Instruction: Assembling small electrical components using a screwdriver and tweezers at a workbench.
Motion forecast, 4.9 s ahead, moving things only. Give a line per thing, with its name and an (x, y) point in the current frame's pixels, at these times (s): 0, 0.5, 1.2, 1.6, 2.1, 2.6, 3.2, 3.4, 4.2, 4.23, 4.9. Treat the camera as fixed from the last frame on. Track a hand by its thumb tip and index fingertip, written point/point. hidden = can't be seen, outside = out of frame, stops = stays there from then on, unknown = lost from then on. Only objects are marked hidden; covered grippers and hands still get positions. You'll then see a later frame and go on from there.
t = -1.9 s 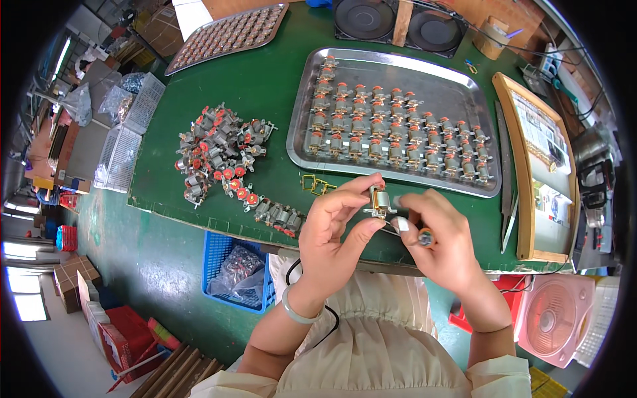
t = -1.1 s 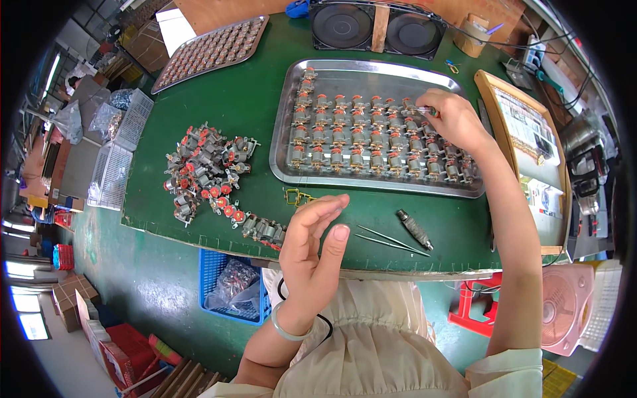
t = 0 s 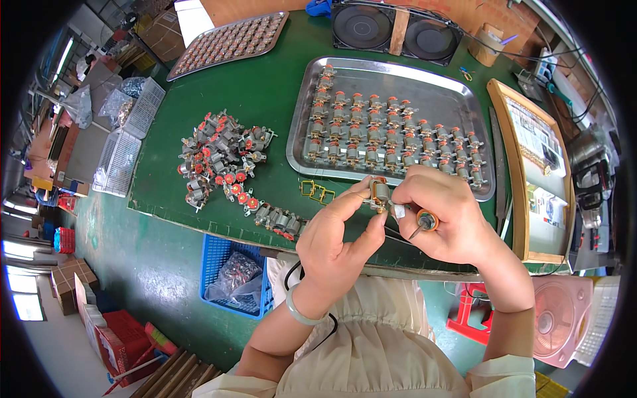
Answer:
orange-handled screwdriver: (425, 221) (428, 206) (442, 117) (423, 127) (431, 107) (432, 109) (325, 230) (342, 209) (367, 229) (370, 234) (365, 254)
small metal component with orange cap: (379, 195) (381, 182) (425, 114) (404, 113) (411, 109) (411, 108) (422, 111) stops
small metal component with orange cap: (304, 230) (304, 230) (304, 230) (304, 230) (304, 230) (304, 230) (310, 230) (317, 221) (322, 232) (320, 233) (331, 231)
left hand: (382, 215)/(364, 193) (386, 219)/(359, 176) (306, 226)/(300, 207) (282, 229)/(282, 217) (293, 237)/(291, 219) (294, 236)/(292, 218) (296, 236)/(294, 216) (302, 232)/(298, 212) (325, 241)/(317, 218) (324, 240)/(314, 218) (322, 237)/(322, 212)
right hand: (401, 215)/(407, 204) (409, 198)/(410, 185) (446, 120)/(438, 110) (420, 123)/(411, 111) (430, 111)/(424, 101) (433, 114)/(426, 103) (314, 242)/(322, 215) (327, 234)/(323, 210) (329, 253)/(330, 224) (330, 254)/(334, 222) (352, 241)/(347, 229)

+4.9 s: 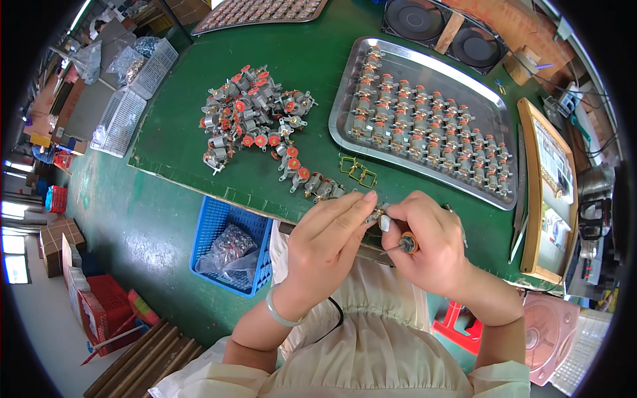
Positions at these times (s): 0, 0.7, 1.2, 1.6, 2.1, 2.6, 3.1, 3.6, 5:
orange-handled screwdriver: (406, 244) (382, 195) (451, 195) (460, 198) (443, 226) (432, 223) (428, 224) (424, 222) (466, 194)
small metal component with orange cap: (377, 215) (301, 181) (398, 197) (413, 194) (400, 184) (391, 169) (394, 173) (389, 179) (413, 224)
rectangular brass frame: (367, 179) (371, 176) (405, 197) (413, 197) (402, 186) (395, 173) (392, 176) (387, 182) hidden
left hand: (360, 221)/(370, 194) (296, 189)/(289, 174) (391, 199)/(388, 186) (403, 193)/(397, 182) (394, 190)/(385, 168) (380, 174)/(377, 147) (383, 183)/(374, 148) (382, 189)/(371, 152) (406, 235)/(412, 211)
right hand: (392, 229)/(394, 215) (379, 198)/(376, 153) (420, 198)/(413, 161) (427, 197)/(425, 166) (431, 241)/(444, 207) (424, 237)/(435, 203) (440, 235)/(436, 209) (455, 228)/(434, 215) (462, 199)/(481, 153)

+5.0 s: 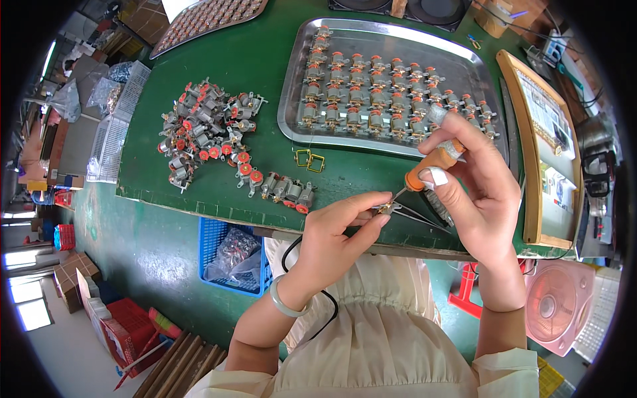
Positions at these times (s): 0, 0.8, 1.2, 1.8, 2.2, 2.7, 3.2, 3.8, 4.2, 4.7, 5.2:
orange-handled screwdriver: (430, 168) (422, 167) (420, 163) (418, 168) (416, 167) (424, 173) (427, 174) (447, 203) (458, 195) (480, 212) (421, 230)
small metal component with orange cap: (384, 208) (388, 207) (387, 206) (386, 206) (386, 206) (391, 207) (390, 206) (388, 197) (397, 203) (389, 188) (360, 162)
rectangular brass frame: hidden hidden hidden hidden hidden hidden hidden (383, 200) (393, 204) (387, 185) (364, 161)
left hand: (380, 221)/(383, 194) (384, 219)/(386, 193) (383, 218)/(386, 192) (382, 218)/(385, 193) (383, 217)/(386, 193) (385, 217)/(388, 194) (385, 218)/(388, 195) (367, 192)/(386, 169) (375, 192)/(397, 174) (381, 200)/(381, 161) (348, 173)/(349, 141)
right hand: (427, 175)/(440, 116) (417, 166)/(424, 126) (416, 161)/(427, 122) (423, 162)/(425, 117) (420, 160)/(415, 117) (430, 158)/(426, 113) (403, 155)/(435, 162) (412, 199)/(404, 183) (426, 185)/(418, 176) (489, 185)/(461, 172) (409, 232)/(422, 213)

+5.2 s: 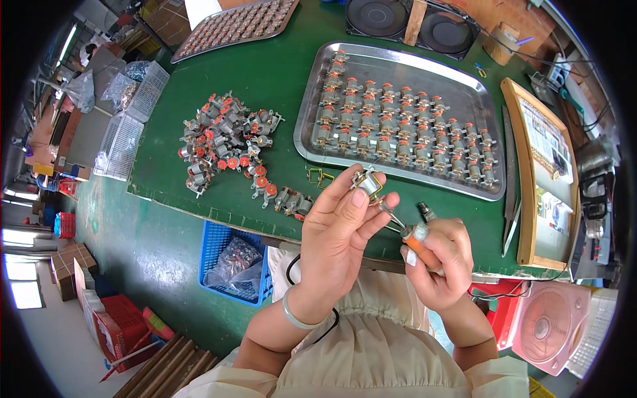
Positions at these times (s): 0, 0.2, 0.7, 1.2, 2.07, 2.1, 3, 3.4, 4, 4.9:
orange-handled screwdriver: (418, 247) (414, 234) (431, 233) (432, 233) (435, 223) (434, 222) (436, 250) (448, 246) (450, 225) (479, 123)
metal tweezers: (395, 228) (395, 228) (395, 228) hidden hidden hidden (408, 213) (409, 218) (422, 243) (421, 236)
small metal component with orange cap: (367, 184) (368, 184) (390, 201) (392, 210) (389, 206) (387, 205) (389, 188) (385, 190) (391, 195) (469, 112)
rectangular brass frame: (371, 183) (370, 183) (386, 203) (388, 212) (385, 208) (383, 207) (385, 191) (379, 192) (384, 196) hidden
left hand: (356, 193)/(358, 164) (357, 192)/(354, 163) (366, 203)/(377, 174) (376, 212)/(377, 198) (372, 210)/(369, 199) (371, 211)/(368, 199) (377, 203)/(374, 191) (384, 209)/(374, 200) (382, 217)/(369, 196) (394, 215)/(371, 158)
right hand: (407, 249)/(420, 232) (412, 243)/(420, 219) (405, 239)/(419, 206) (399, 232)/(396, 214) (392, 228)/(399, 203) (394, 229)/(397, 205) (421, 229)/(419, 210) (418, 239)/(420, 218) (422, 240)/(406, 233) (485, 130)/(479, 117)

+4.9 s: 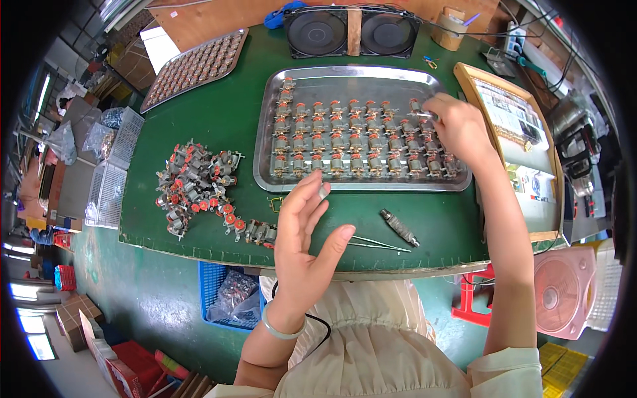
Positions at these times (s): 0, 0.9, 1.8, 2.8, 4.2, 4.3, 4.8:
orange-handled screwdriver: (430, 116) (299, 244) (313, 242) (322, 254) (306, 220) (339, 207) (351, 209)
small metal component with orange cap: (415, 109) (400, 111) stops
small metal component with orange cap: hidden (270, 237) (241, 246) (257, 245) (218, 234) (238, 236) (278, 224)
rectangular brass frame: (286, 208) (286, 208) (286, 208) (286, 208) (290, 206) (299, 205) (304, 217)
left hand: (348, 229)/(315, 182) (271, 248)/(270, 233) (268, 250)/(263, 225) (291, 244)/(279, 230) (229, 236)/(227, 226) (255, 237)/(251, 226) (289, 221)/(289, 210)
right hand: (438, 122)/(428, 111) (291, 254)/(299, 230) (291, 252)/(263, 221) (308, 238)/(294, 221) (311, 218)/(288, 185) (318, 215)/(306, 175) (316, 216)/(315, 183)

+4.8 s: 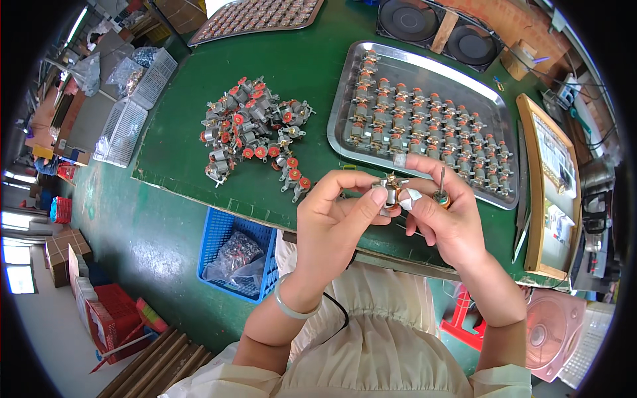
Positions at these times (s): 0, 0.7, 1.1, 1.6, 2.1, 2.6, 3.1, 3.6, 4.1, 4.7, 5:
orange-handled screwdriver: (440, 198) (448, 218) (431, 231) (425, 224) (423, 229) (422, 232) (425, 231) (424, 240) (464, 205) (444, 188) (446, 187)
small metal component with orange cap: (390, 192) (394, 192) (390, 179) (390, 178) (383, 181) (382, 187) (386, 188) (387, 192) (401, 222) stops
rectangular brass frame: (394, 192) (396, 192) (397, 182) (391, 181) (384, 184) (381, 189) (385, 190) (386, 194) hidden hidden hidden
left hand: (379, 192)/(377, 180) (389, 202)/(380, 180) (383, 187)/(379, 156) (381, 186)/(372, 156) (376, 191)/(371, 160) (372, 196)/(364, 163) (376, 201)/(365, 166) (373, 201)/(367, 167) (400, 232)/(405, 208) stops
right hand: (407, 195)/(404, 161) (426, 222)/(448, 183) (433, 246)/(436, 222) (439, 238)/(432, 215) (453, 227)/(431, 214) (439, 232)/(421, 235) (440, 229)/(418, 228) (441, 223)/(414, 237) (465, 214)/(477, 167) (451, 197)/(457, 144) (457, 197)/(456, 140)

